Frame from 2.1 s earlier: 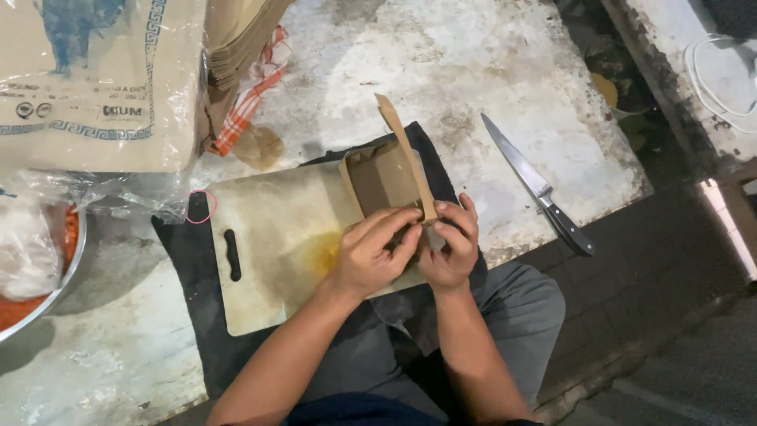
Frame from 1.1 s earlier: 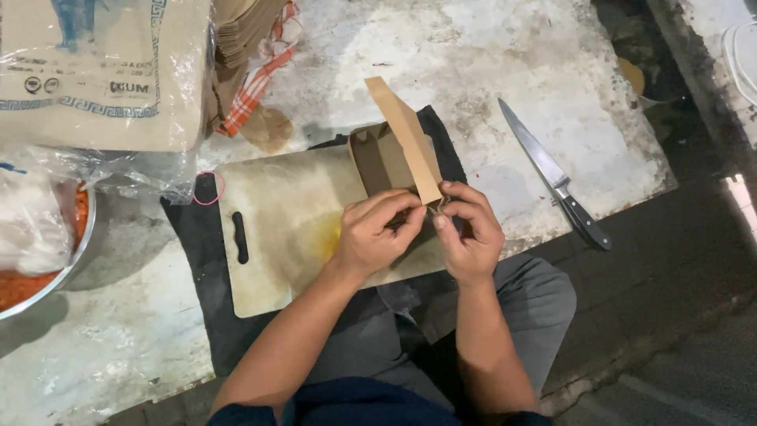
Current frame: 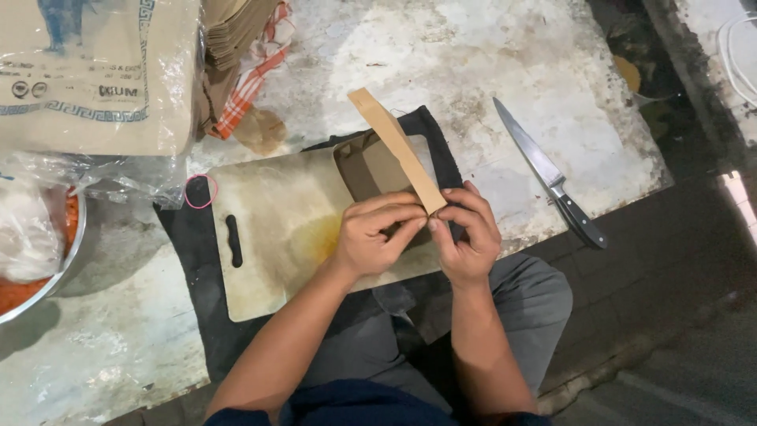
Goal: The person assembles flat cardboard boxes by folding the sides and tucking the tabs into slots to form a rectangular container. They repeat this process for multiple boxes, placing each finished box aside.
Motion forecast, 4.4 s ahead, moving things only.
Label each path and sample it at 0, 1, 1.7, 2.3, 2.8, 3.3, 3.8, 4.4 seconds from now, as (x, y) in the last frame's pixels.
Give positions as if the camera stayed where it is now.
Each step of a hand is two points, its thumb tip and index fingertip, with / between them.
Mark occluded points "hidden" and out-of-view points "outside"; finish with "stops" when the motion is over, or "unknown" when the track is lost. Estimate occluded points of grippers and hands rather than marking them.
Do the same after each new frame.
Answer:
brown cardboard food box: (384, 163) (384, 172) (393, 197) (445, 169) (455, 166) (457, 173) (457, 173) (419, 157)
left hand: (424, 212)/(428, 215) (425, 213)/(429, 199) (339, 174)/(339, 142) (419, 219)/(435, 195) (428, 211)/(425, 208) (427, 211)/(426, 212) (428, 211)/(431, 210) (352, 166)/(348, 148)
right hand: (430, 213)/(439, 213) (446, 207)/(459, 197) (474, 203)/(507, 183) (440, 211)/(446, 193) (436, 212)/(448, 210) (430, 215)/(442, 216) (429, 218)/(436, 210) (460, 199)/(486, 176)

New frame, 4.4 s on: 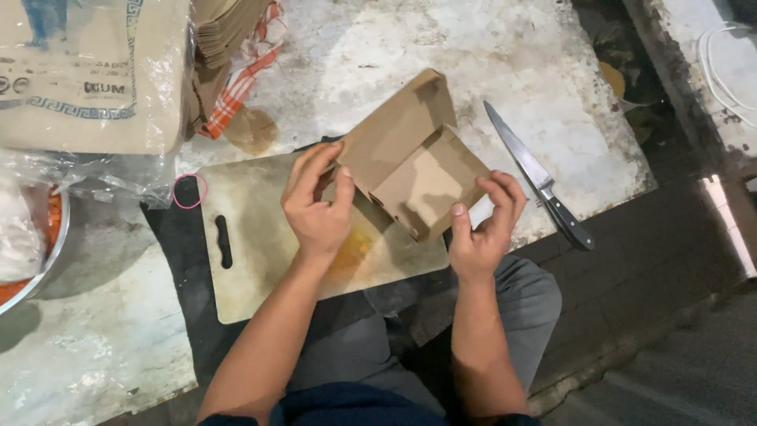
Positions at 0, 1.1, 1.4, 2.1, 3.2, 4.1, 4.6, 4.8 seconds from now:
brown cardboard food box: (412, 160) (437, 168) (435, 163) (435, 161) (442, 164) outside outside outside
left hand: (345, 167)/(340, 149) (404, 210)/(406, 195) (418, 214)/(416, 200) (429, 223)/(437, 217) (437, 237)/(446, 231) unknown
right hand: (452, 201)/(478, 178) (417, 215)/(425, 197) (432, 225)/(442, 171) (439, 206)/(461, 168) (445, 211)/(477, 165) outside outside outside

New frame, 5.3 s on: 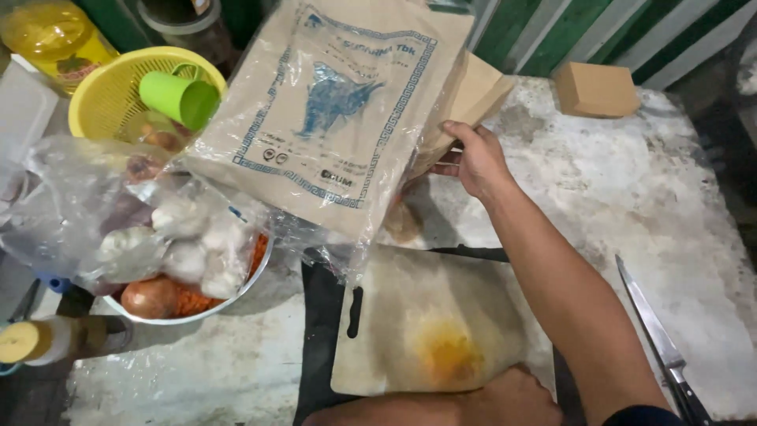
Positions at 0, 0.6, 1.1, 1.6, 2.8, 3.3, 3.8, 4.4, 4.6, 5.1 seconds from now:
stack of flat cardboard box blanks: (471, 101) (470, 92) (565, 134) (611, 90) (364, 131) stops
plastic-wrapped pack of brown paper with blue print: (334, 112) (327, 107) (303, 123) (313, 134) (256, 162) stops
left hand: outside (340, 247)/(350, 193) (298, 204)/(314, 186) (325, 225)/(340, 210) (491, 306)/(499, 267) (513, 294)/(511, 256) (519, 303)/(511, 258) stops
right hand: (448, 123)/(452, 123) (440, 104)/(455, 112) (684, 186)/(678, 179) (741, 217)/(727, 192) (482, 314)/(492, 315) (500, 300)/(514, 296) (503, 301)/(514, 296) (499, 298)/(511, 290) (501, 299)/(512, 287) (504, 303)/(513, 295)

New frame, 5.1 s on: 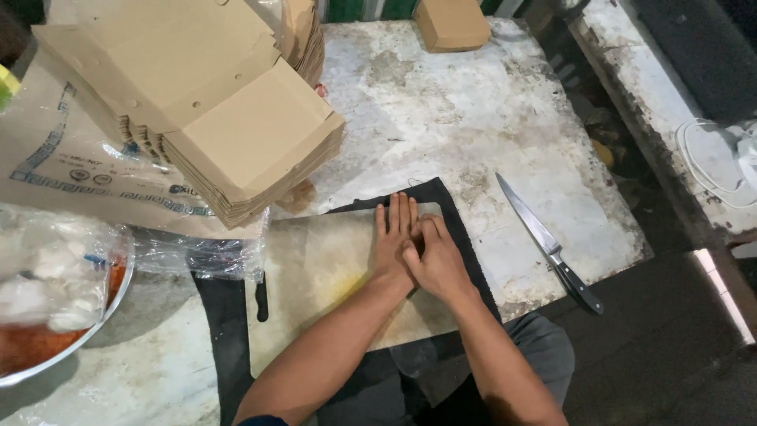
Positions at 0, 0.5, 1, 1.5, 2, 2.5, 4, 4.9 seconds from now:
brown cardboard food box: hidden hidden hidden hidden hidden hidden (216, 92) (539, 265)
left hand: (425, 243)/(413, 202) (426, 243)/(414, 202) (424, 243)/(415, 202) (427, 246)/(419, 204) (428, 248)/(420, 205) (427, 248)/(421, 205) (436, 237)/(427, 238) (379, 190)/(401, 176)
right hand: (408, 243)/(415, 233) (407, 240)/(415, 234) (406, 241)/(415, 235) (407, 244)/(417, 239) (406, 244)/(417, 236) (404, 243)/(415, 231) (319, 99)/(318, 99) (706, 180)/(695, 179)

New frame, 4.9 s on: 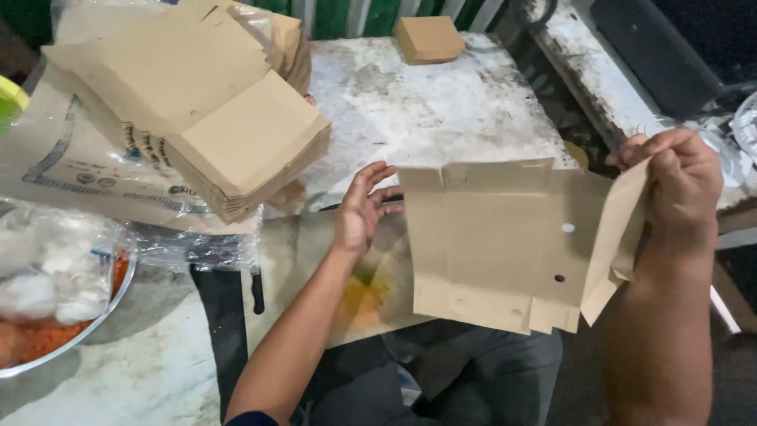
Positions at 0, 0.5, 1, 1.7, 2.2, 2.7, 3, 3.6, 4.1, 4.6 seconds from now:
brown cardboard food box: (515, 243) (450, 223) (377, 190) (397, 168) (392, 161) (400, 155) (392, 156) (406, 156) (418, 159) (441, 159)
left hand: (365, 179)/(385, 168) (370, 243)/(380, 217) (388, 234)/(377, 201) (406, 244)/(401, 249) (406, 228)/(406, 227) (409, 231)/(407, 220) (409, 229)/(409, 217) (405, 226)/(415, 215) (404, 229)/(412, 220) (365, 193)/(346, 173)
right hand: (649, 154)/(641, 155) (497, 138)/(513, 111) (418, 225)/(432, 218) (443, 216)/(445, 207) (413, 231)/(428, 214) (414, 230)/(430, 209) (412, 233)/(426, 212) (411, 231)/(419, 216) (406, 233)/(425, 224) (430, 228)/(453, 224)

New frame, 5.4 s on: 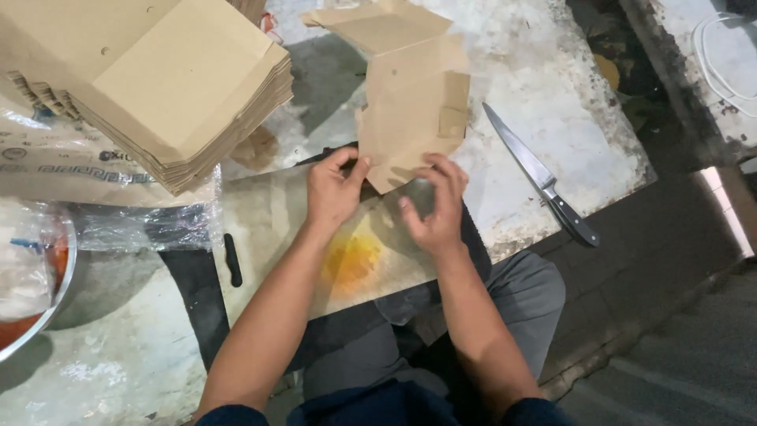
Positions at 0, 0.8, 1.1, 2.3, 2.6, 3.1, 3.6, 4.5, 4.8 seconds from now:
brown cardboard food box: (408, 101) (443, 96) (446, 93) (433, 109) (420, 118) (424, 103) (400, 109) (417, 117) (419, 114)
left hand: (366, 161)/(366, 157) (399, 185)/(395, 163) (397, 184)/(393, 165) (361, 170)/(353, 171) (345, 166)/(338, 167) (468, 153)/(462, 122) (432, 160)/(438, 153) (455, 176)/(460, 174) (452, 171)/(460, 169)
right hand: (401, 198)/(419, 171) (414, 182)/(411, 174) (407, 183)/(409, 178) (442, 190)/(454, 175) (453, 174)/(475, 149) (429, 188)/(459, 153) (444, 172)/(441, 171) (455, 176)/(452, 179) (453, 176)/(452, 178)

